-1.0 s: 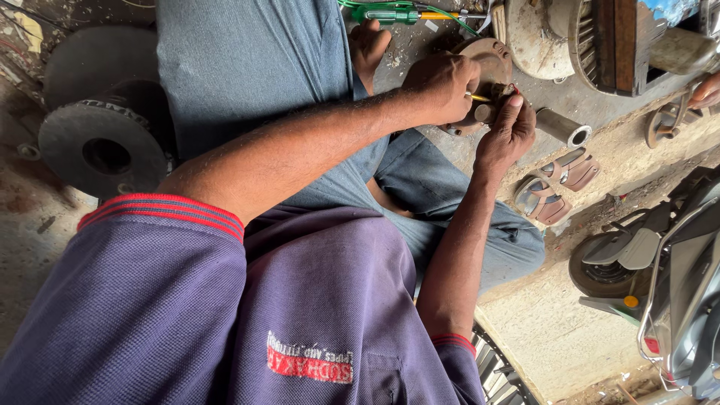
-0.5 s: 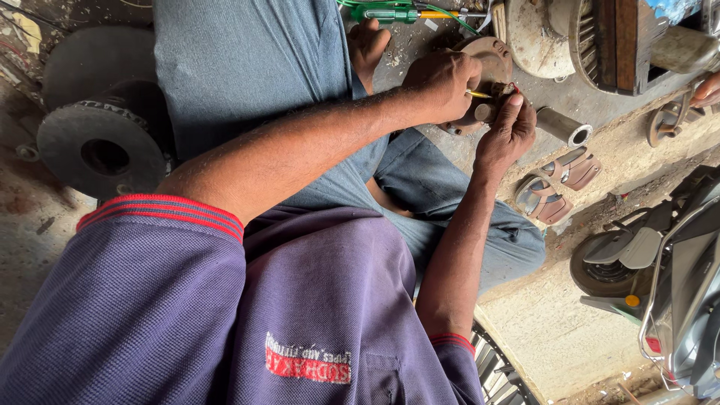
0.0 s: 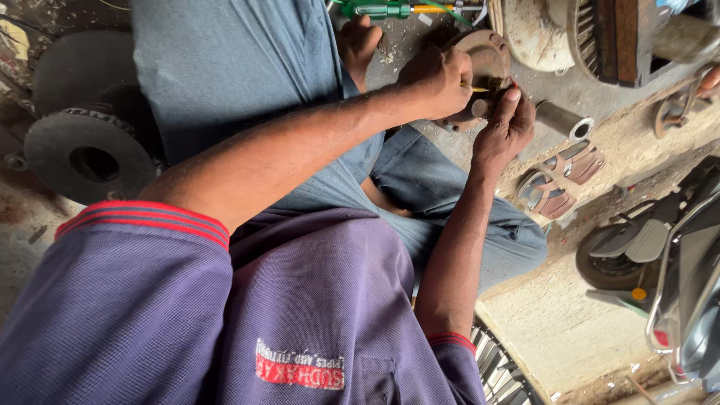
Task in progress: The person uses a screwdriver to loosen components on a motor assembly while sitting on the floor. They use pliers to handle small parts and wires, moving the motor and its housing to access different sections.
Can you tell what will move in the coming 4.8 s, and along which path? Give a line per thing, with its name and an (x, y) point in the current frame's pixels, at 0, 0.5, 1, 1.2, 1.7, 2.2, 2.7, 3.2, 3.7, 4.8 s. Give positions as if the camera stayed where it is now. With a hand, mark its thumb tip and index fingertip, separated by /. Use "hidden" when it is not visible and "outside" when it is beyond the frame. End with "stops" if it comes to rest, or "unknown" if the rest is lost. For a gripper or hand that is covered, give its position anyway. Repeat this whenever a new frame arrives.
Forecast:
small yellow screwdriver: (476, 89) (470, 86) (470, 86) (470, 86) (481, 89) (443, 42) outside outside stops
round metal motor assembly: (481, 78) (483, 75) (483, 76) (483, 75) (483, 74) (487, 75) (480, 87) (488, 85) (487, 89) (476, 107)
left hand: (462, 88)/(460, 84) (465, 90)/(465, 83) (466, 92)/(466, 83) (467, 91)/(467, 78) (470, 90)/(461, 97) (470, 92)/(455, 101) outside (478, 56)/(490, 40) (492, 43)/(481, 19) (455, 40)/(432, 39)
right hand: (517, 92)/(510, 83) (517, 90)/(508, 83) (518, 90)/(510, 84) (518, 90)/(510, 83) (517, 88)/(510, 81) (514, 88)/(504, 87) (502, 93)/(522, 85) (485, 94)/(526, 79) (478, 104)/(513, 75) (475, 119)/(506, 94)

